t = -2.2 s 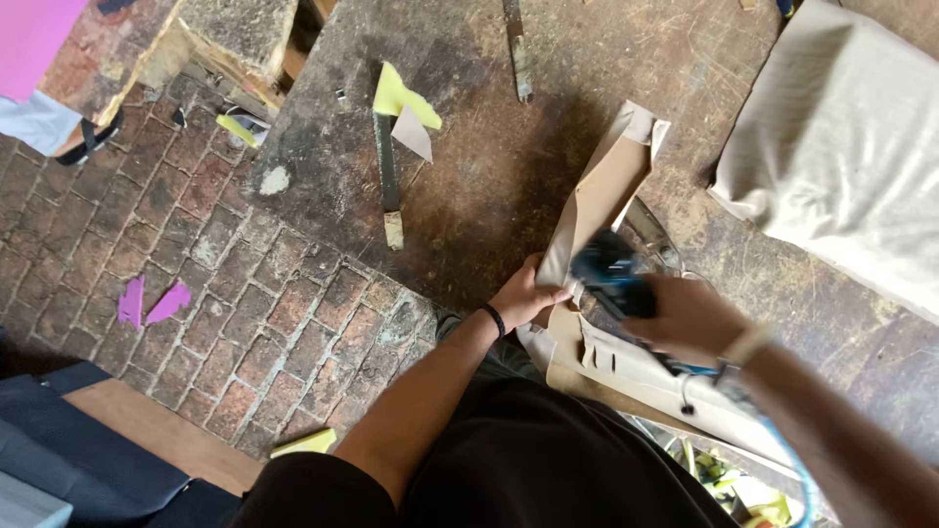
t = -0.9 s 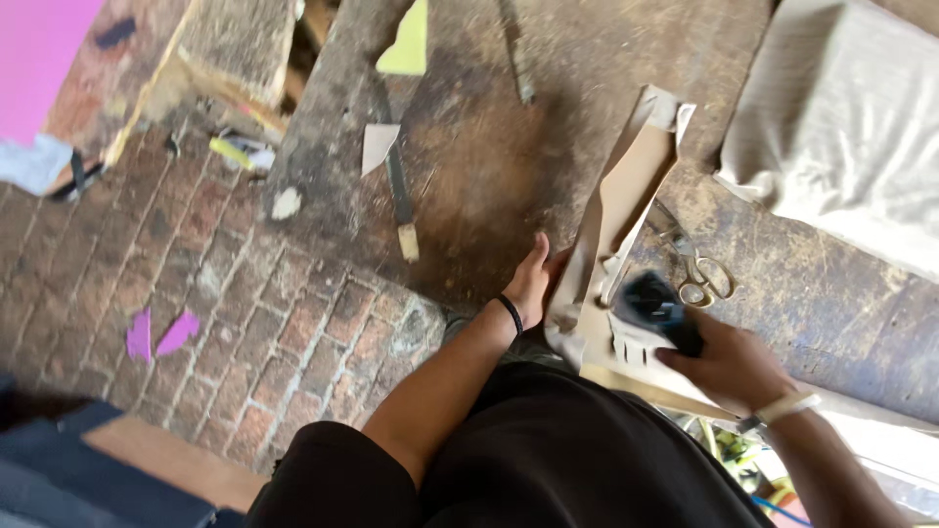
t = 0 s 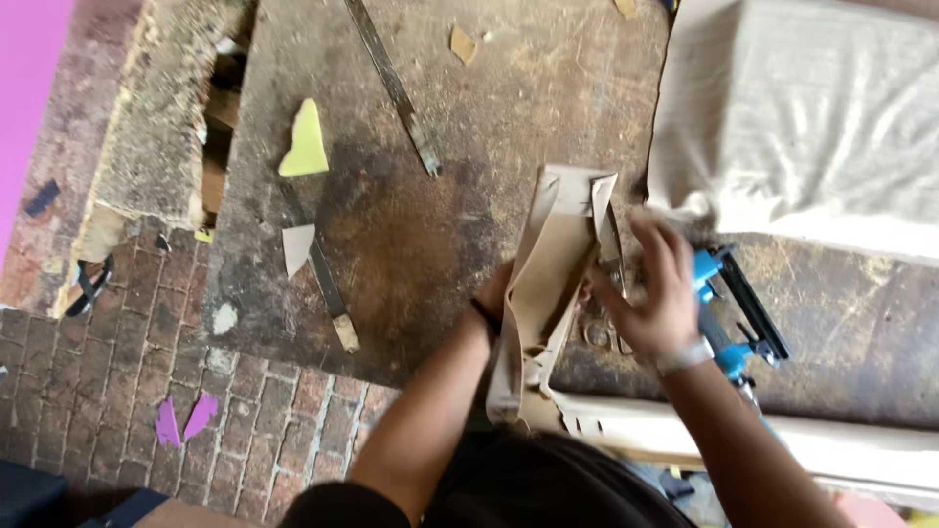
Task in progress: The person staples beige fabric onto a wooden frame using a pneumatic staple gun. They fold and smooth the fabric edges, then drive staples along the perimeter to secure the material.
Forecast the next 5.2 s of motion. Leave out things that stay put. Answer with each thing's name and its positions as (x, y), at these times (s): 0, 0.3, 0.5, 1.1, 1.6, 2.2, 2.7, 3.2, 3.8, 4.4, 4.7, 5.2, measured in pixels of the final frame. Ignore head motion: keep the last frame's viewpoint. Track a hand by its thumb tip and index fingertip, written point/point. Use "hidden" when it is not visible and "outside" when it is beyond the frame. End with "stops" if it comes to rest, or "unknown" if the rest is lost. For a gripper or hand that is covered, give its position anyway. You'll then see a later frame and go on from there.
blue pneumatic staple gun: (729, 305) (729, 305) (729, 305) (729, 305) (729, 305) (729, 305) (706, 264) (592, 200) (594, 290) (644, 257) (605, 242) (626, 300)
wooden frame covered in beige fabric: (550, 293) (550, 289) (550, 286) (540, 284) (541, 270) (554, 274) (550, 280) (548, 294) (563, 287) (568, 290) (569, 289) (588, 274)
left hand: (539, 241)/(581, 250) (545, 231)/(591, 254) (540, 235)/(582, 251) (518, 222)/(554, 215) (532, 183)/(559, 156) (560, 225)/(545, 176) (557, 221)/(539, 167) (570, 231)/(544, 160) (546, 261)/(580, 257) (567, 277)/(550, 219) (574, 275)/(552, 215) (545, 264)/(583, 284)
right hand: (592, 276)/(636, 220) (559, 233)/(582, 199) (561, 231)/(573, 211) (540, 223)/(570, 200) (562, 204)/(556, 218) (680, 237)/(710, 239) (682, 301)/(712, 266) (590, 239)/(614, 233) (600, 331)/(622, 324) (637, 301)/(664, 296) (606, 285)/(626, 276) (623, 344)/(646, 344)

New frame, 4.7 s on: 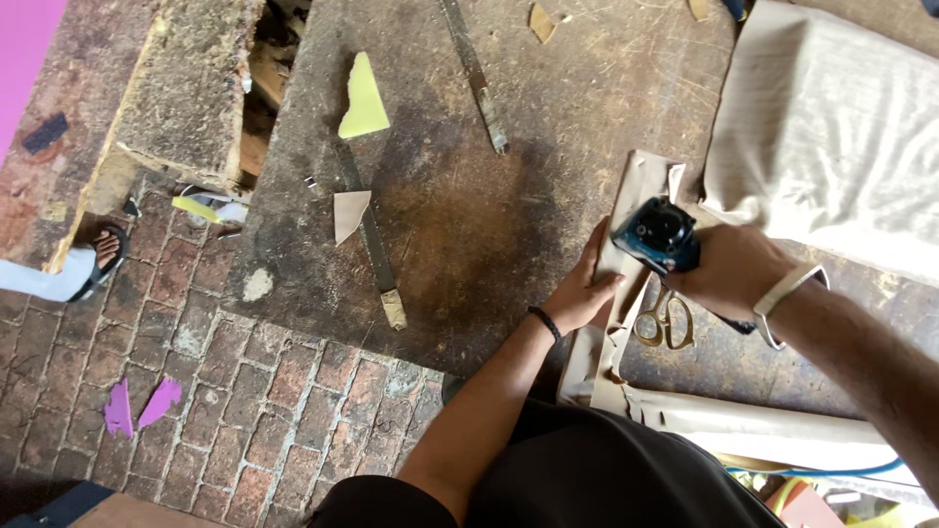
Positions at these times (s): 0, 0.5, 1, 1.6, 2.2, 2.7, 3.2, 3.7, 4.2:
blue pneumatic staple gun: (668, 245) (677, 301) (723, 309) (841, 318) outside outside (938, 335) outside outside
wooden frame covered in beige fabric: (624, 290) (618, 280) (616, 274) (617, 264) stops
small strip of staples: hidden hidden hidden hidden hidden hidden hidden (725, 235) (921, 353)
left hand: (625, 277)/(603, 217) (574, 268)/(604, 291) (584, 273)/(576, 252) (690, 325)/(710, 254) (790, 364)/(804, 301) (724, 338)/(704, 345) (707, 208)/(733, 217) (730, 247)/(743, 241) (933, 367)/(927, 336)
right hand: (669, 287)/(683, 280) (676, 346)/(694, 347) (684, 329)/(676, 315) (733, 321)/(700, 288) (759, 327)/(750, 322) (829, 344)/(819, 332) (796, 316)/(755, 283) (881, 393)/(868, 375) (846, 387)/(841, 364)

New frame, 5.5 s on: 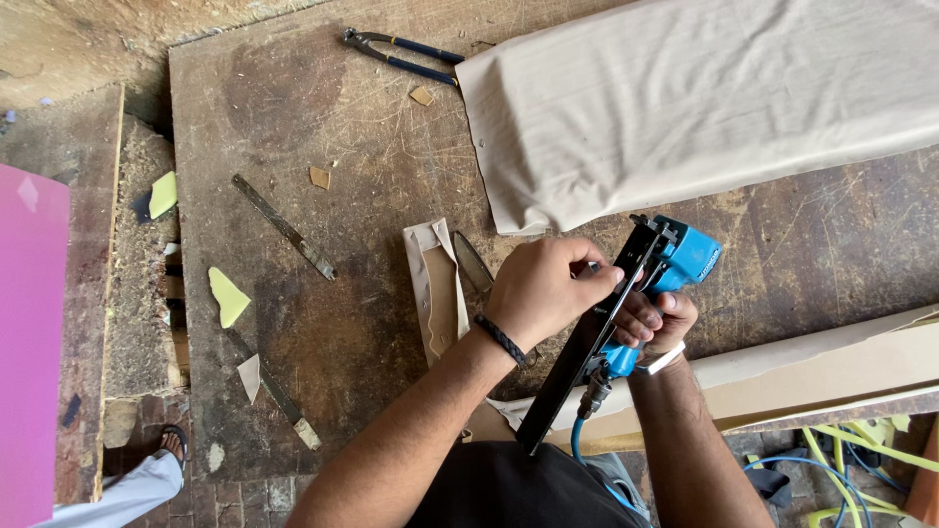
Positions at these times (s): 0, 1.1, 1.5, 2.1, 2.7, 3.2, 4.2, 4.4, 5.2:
blue pneumatic staple gun: (646, 293) (633, 289) (654, 264) (556, 254) (559, 243) stops
wooden frame covered in beige fabric: (439, 308) (439, 308) (439, 308) (439, 308) (457, 308) (439, 320) (447, 303) (449, 303) (463, 312)
left hand: (616, 274)/(600, 273) (621, 261)/(602, 245) (538, 308)/(566, 308) (483, 274)/(521, 296) (439, 296)/(431, 287) (411, 282)/(411, 281) (446, 294)/(469, 299) (441, 305)/(474, 302) (463, 312)/(445, 290)
right hand: (667, 297)/(637, 279) (658, 297)/(629, 282) (682, 272)/(662, 251) (544, 270)/(515, 256) (524, 274)/(522, 251) (431, 303)/(441, 312) (446, 304)/(448, 312) (460, 301)/(460, 308) (556, 278)/(576, 231)

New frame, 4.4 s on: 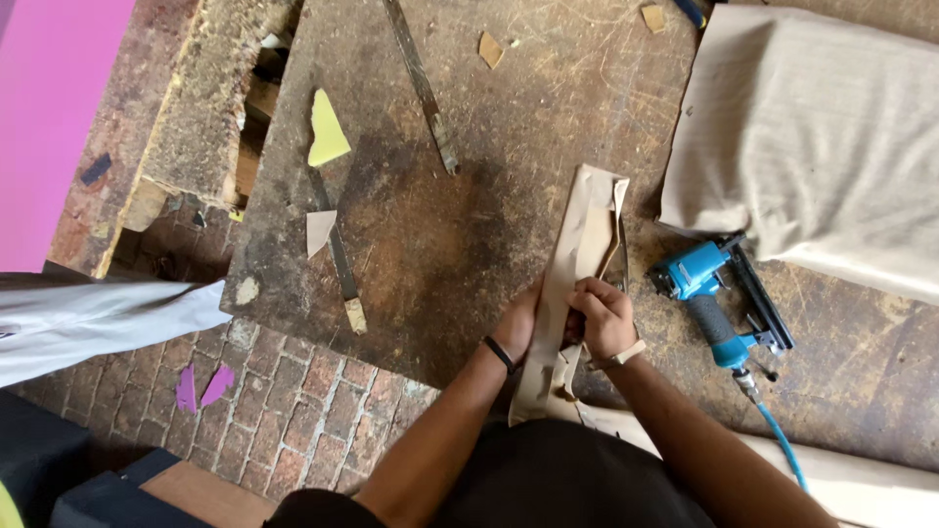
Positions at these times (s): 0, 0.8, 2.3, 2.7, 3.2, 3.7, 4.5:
blue pneumatic staple gun: (720, 299) (713, 293) (557, 356) (557, 373) (721, 335) (818, 377) (821, 388)
wooden frame covered in beige fabric: (565, 293) (570, 308) (566, 302) (570, 305) (584, 315) (570, 321) (558, 327)
left hand: (538, 277)/(570, 291) (565, 304)/(545, 260) (570, 365)/(549, 298) (553, 398)/(542, 308) (558, 393)/(561, 313) (554, 317)/(540, 268) (583, 241)/(589, 248)
right hand: (576, 296)/(573, 304) (680, 321)/(727, 285) (584, 383)/(591, 366) (578, 398)/(588, 381) (700, 364)/(725, 359) (769, 386)/(817, 358) (525, 391)/(560, 378)

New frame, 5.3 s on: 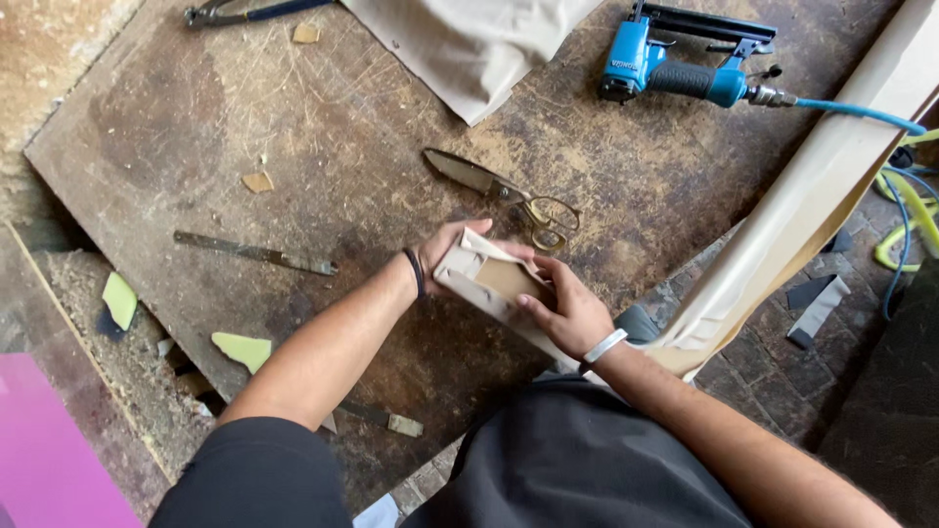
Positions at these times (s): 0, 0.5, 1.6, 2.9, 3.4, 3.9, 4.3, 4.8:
blue pneumatic staple gun: (682, 62) (682, 62) (682, 62) (666, 329) (658, 323) (638, 319) (671, 313) (687, 131)
wooden frame covered in beige fabric: (514, 293) (519, 320) (530, 318) (618, 332) (612, 331) (623, 337) (611, 320) (542, 277)
left hand: (487, 221)/(523, 251) (532, 286)/(525, 310) (499, 285)/(511, 285) (613, 319)/(627, 319) (605, 321)/(634, 319) (575, 323)/(605, 311) (560, 300)/(590, 287) (470, 217)/(481, 216)
right hand: (518, 296)/(536, 257) (533, 303)/(546, 297) (660, 143)/(716, 70) (652, 351)/(660, 355) (646, 345)/(640, 340) (629, 347)/(626, 343) (659, 330)/(661, 331) (704, 178)/(704, 119)

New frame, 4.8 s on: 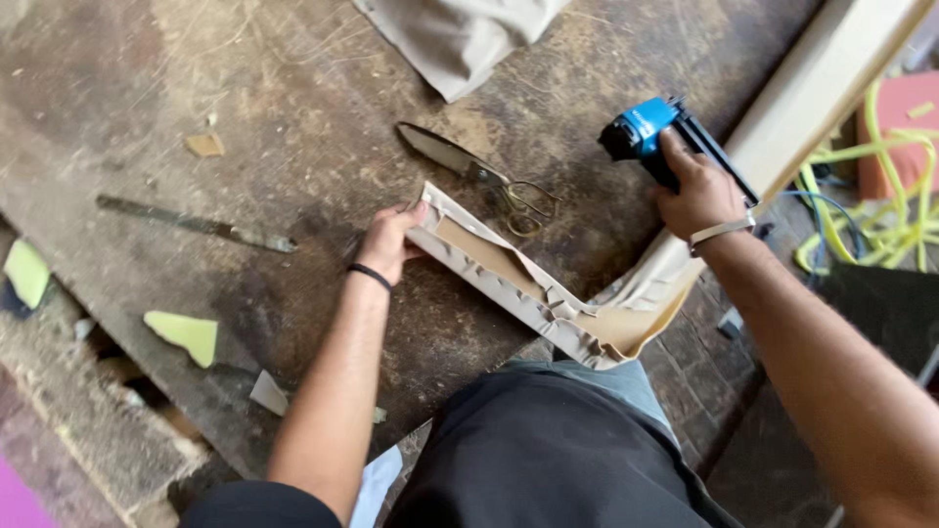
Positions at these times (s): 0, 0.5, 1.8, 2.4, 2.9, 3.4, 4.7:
blue pneumatic staple gun: (663, 147) (705, 98) (705, 98) (673, 89) (682, 91) (587, 155) (646, 70)
wooden frame covered in beige fabric: (506, 279) (527, 273) (530, 245) (509, 242) (527, 230) stops
left hand: (436, 211)/(448, 210) (461, 241)/(470, 240) (538, 239)/(541, 255) (531, 240)/(527, 256) (548, 228)/(543, 245) (540, 225)/(494, 236) (563, 253)/(553, 248)
right hand: (672, 193)/(678, 135) (614, 209)/(603, 196) (576, 217)/(511, 202) (652, 147)/(669, 85) (682, 136)/(672, 90) (602, 161)/(583, 144) (651, 100)/(634, 77)

